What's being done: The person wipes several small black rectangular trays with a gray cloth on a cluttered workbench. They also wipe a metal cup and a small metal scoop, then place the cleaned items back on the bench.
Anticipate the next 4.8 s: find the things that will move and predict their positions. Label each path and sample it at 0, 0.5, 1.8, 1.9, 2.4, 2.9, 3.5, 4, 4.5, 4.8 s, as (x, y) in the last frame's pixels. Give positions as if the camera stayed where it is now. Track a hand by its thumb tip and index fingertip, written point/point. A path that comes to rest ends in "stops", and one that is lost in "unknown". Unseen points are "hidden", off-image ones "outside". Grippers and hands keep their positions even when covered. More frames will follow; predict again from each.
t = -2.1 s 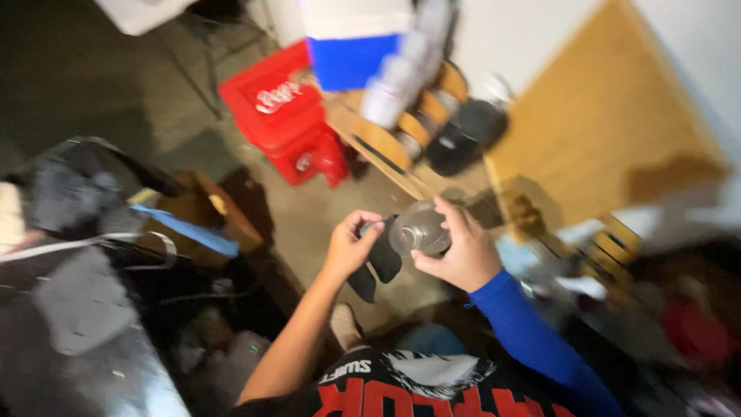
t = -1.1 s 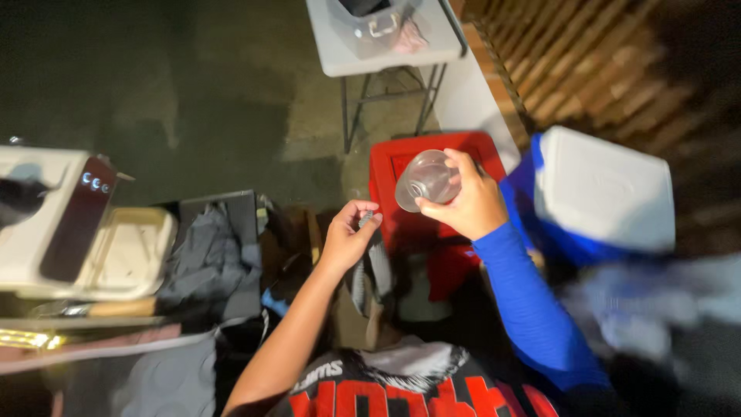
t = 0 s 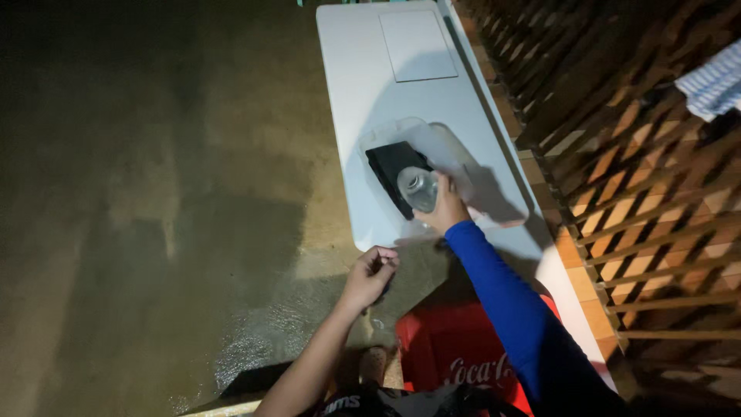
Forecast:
clear plastic dome lid: (418, 189) (405, 179) hidden hidden hidden hidden hidden hidden hidden hidden
left hand: (395, 264)/(396, 257) (398, 248)/(401, 241) outside outside outside outside outside outside outside outside
right hand: (417, 209)/(436, 171) (418, 223)/(430, 176) outside outside outside outside outside outside outside outside

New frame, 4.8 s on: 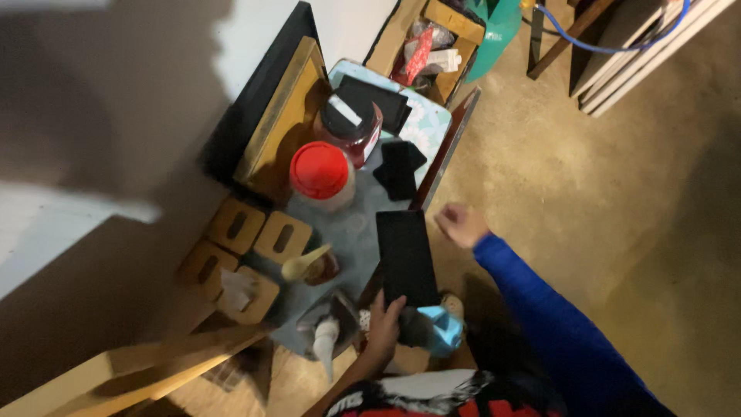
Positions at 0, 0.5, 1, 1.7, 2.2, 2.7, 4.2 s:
gray cloth: (413, 328) (418, 271) (410, 270) (426, 286) (463, 361) outside outside
black rectangular tray: (406, 258) (412, 193) (406, 191) (450, 212) (617, 351) outside outside
black rectangular tray: (376, 102) (376, 102) (376, 105) (497, 141) (572, 357) outside outside
black rectangular tray: (401, 118) hidden hidden (507, 173) (635, 332) outside outside
left hand: (402, 299)/(398, 284) (406, 251)/(398, 242) (399, 247)/(392, 242) (424, 259)/(414, 239) (473, 338)/(471, 324) outside outside
right hand: (438, 216)/(444, 224) (403, 126)/(408, 128) (395, 122)/(403, 127) (528, 185)/(523, 196) (578, 398)/(572, 407) outside outside

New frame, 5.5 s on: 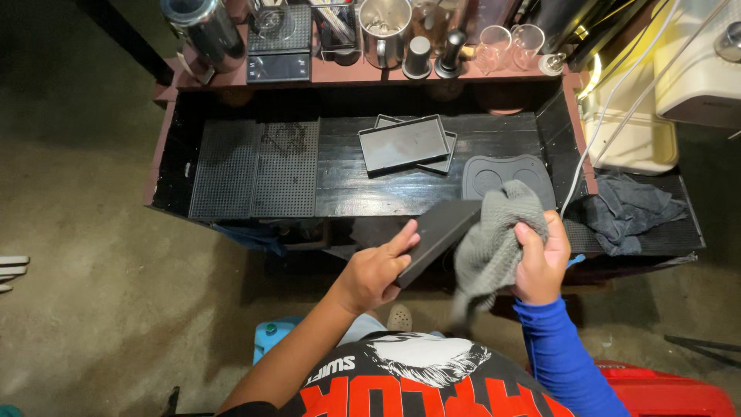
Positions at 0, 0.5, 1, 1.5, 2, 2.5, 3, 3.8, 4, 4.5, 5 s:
gray cloth: (496, 243) (470, 262) (509, 237) (419, 208) (451, 174) (466, 153) (452, 238) (433, 218) (417, 218) (409, 211) (431, 235)
black rectangular tray: (438, 237) (441, 262) (434, 232) (461, 203) (416, 224) (420, 208) (425, 217) (414, 226) (434, 207) (430, 217) (388, 237)
left hand: (397, 282)/(404, 260) (415, 280)/(419, 267) (406, 226)/(406, 222) (389, 204)/(422, 201) (394, 223)/(400, 193) (404, 222)/(407, 186) (394, 219)/(406, 192) (395, 225)/(403, 201) (392, 215)/(405, 194) (377, 212)/(395, 196) (340, 197)/(373, 198)
right hand: (521, 228)/(521, 218) (479, 255)/(463, 227) (537, 231)/(528, 228) (414, 250)/(410, 218) (445, 197)/(446, 167) (459, 184)/(458, 156) (457, 232)/(455, 222) (438, 219)/(433, 208) (418, 247)/(409, 235) (405, 252)/(399, 227) (421, 268)/(427, 256)

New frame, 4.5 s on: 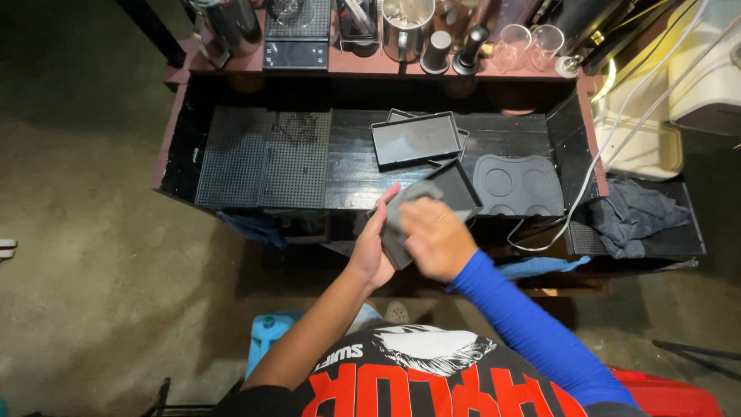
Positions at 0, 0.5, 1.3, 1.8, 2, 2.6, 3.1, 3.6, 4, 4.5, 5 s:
gray cloth: (413, 202) (436, 226) (390, 211) (421, 201) (424, 195) (456, 168) (485, 255) (530, 144) (474, 226) (448, 139) (472, 123)
black rectangular tray: (434, 208) (392, 228) (431, 212) (410, 219) (415, 239) (431, 237) (474, 245) (452, 220) (417, 202) (363, 150) (377, 104)
left hand: (380, 203)/(398, 187) (342, 187)/(376, 188) (340, 217)/(405, 198) (423, 247)/(425, 222) (427, 256)/(431, 223) (432, 261)/(440, 234) (458, 263)/(469, 225) (432, 238)/(437, 216) (371, 203)/(377, 200) (319, 146)/(322, 146) (347, 114)/(334, 103)
right hand: (408, 244)/(403, 219) (425, 261)/(431, 248) (387, 266)/(377, 245) (430, 178)/(427, 172) (430, 206)/(424, 192) (451, 212)/(456, 181) (509, 207)/(497, 208) (499, 196)/(515, 167) (477, 171)/(466, 167) (429, 135)/(440, 134) (418, 96)/(415, 94)

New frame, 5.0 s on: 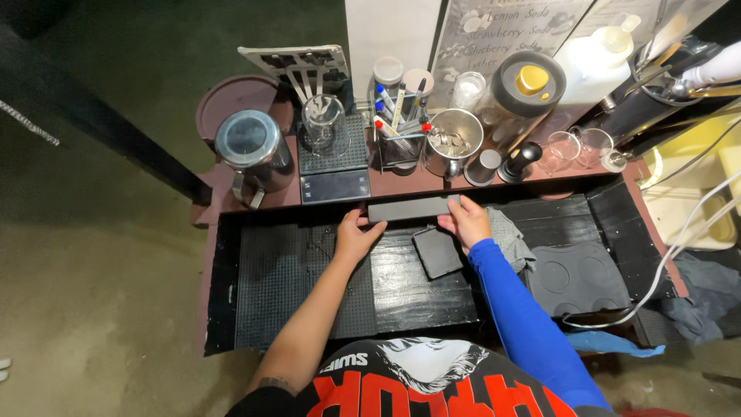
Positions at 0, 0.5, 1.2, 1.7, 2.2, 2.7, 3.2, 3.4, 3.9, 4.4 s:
gray cloth: (506, 240) (506, 240) (506, 240) (483, 222) (481, 237) (471, 234) (482, 252) (469, 263) (441, 311) (525, 292)
black rectangular tray: (439, 251) (439, 251) (439, 251) (447, 229) (432, 243) (449, 248) (458, 259) (454, 254) (476, 242) (459, 234)
left hand: (383, 222)/(369, 209) (377, 198)/(365, 193) (371, 186)/(361, 183) (412, 236)/(400, 241) (400, 242)/(389, 228) (406, 238)/(420, 226) (425, 249)/(432, 234) (434, 256)/(435, 236) (422, 240)/(431, 225) (394, 229)/(410, 213)
right hand: (452, 202)/(447, 198) (441, 191)/(446, 186) (447, 177)/(449, 171) (482, 225)/(499, 201) (485, 236)/(493, 221) (483, 248)/(473, 234) (492, 246)/(500, 217) (484, 247)/(493, 216) (461, 296)/(452, 287) (568, 274)/(563, 260)

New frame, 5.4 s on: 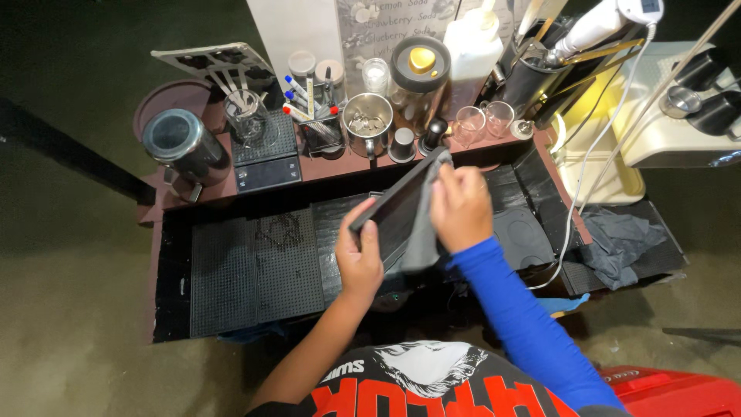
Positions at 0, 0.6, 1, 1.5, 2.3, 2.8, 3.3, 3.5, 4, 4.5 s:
gray cloth: (424, 226) (416, 210) (369, 296) (384, 263) (421, 239) (381, 289) (370, 218) (424, 195) (455, 219) (447, 208)
black rectangular tray: (397, 211) (383, 207) (381, 204) (420, 204) (398, 195) (393, 194) (417, 206) (390, 218) (420, 211) (398, 217)
left hand: (372, 223)/(370, 203) (352, 218)/(351, 198) (341, 223)/(345, 191) (361, 219)/(381, 193) (382, 234)/(367, 193) (361, 223)/(352, 188) (363, 225)/(366, 197) (363, 228)/(360, 198) (386, 252)/(402, 223) (351, 259)/(324, 187)
right hand: (437, 183)/(439, 167) (417, 220)/(416, 203) (372, 268)/(361, 261) (386, 236)/(377, 220) (422, 205)/(430, 190) (379, 257)/(369, 246) (376, 259)/(366, 223) (415, 225)/(421, 192) (474, 205)/(470, 194) (456, 236)/(449, 214)

